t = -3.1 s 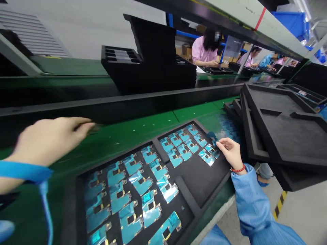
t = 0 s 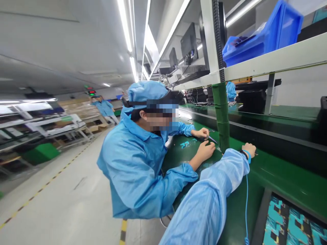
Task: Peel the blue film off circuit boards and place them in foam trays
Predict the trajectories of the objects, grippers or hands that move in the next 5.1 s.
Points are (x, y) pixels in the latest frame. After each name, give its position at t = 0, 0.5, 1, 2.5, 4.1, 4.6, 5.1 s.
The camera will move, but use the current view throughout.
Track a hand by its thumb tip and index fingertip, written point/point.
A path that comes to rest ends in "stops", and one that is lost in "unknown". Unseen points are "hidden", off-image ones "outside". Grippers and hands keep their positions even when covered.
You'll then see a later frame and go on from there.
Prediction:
teal circuit board: (255, 154) (270, 153) outside hidden outside stops
left hand: (257, 156)/(255, 151) (274, 158)/(271, 154) unknown

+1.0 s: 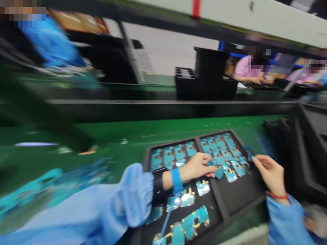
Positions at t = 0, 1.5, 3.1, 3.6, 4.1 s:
teal circuit board: (217, 170) hidden (220, 179) stops
left hand: (221, 167)/(213, 167) (225, 184)/(222, 175) (126, 125)/(119, 122) (121, 120)/(113, 119) (179, 124)/(174, 114)

